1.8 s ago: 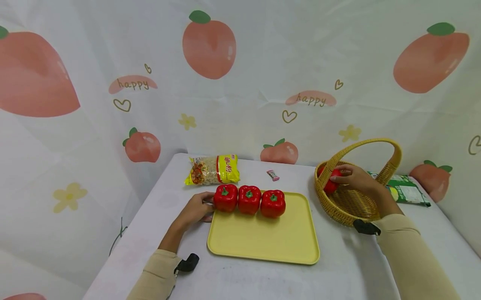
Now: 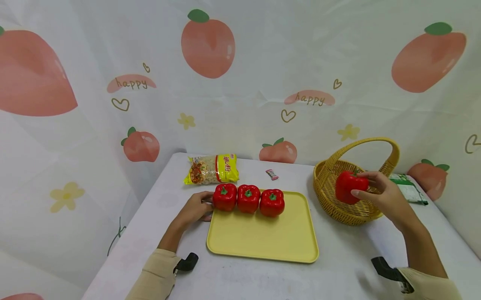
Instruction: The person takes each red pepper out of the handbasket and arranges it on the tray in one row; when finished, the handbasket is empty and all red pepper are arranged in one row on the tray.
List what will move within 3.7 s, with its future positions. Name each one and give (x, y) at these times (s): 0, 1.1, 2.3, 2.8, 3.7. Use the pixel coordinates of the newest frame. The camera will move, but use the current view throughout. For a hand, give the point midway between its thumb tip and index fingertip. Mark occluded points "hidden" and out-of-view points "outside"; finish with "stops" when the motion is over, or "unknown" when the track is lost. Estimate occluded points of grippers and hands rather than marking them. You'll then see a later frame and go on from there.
red bell pepper: (350, 187) (326, 193) (306, 201) (303, 203) (297, 206)
right hand: (356, 184) (329, 191) (308, 200) (304, 203) (298, 207)

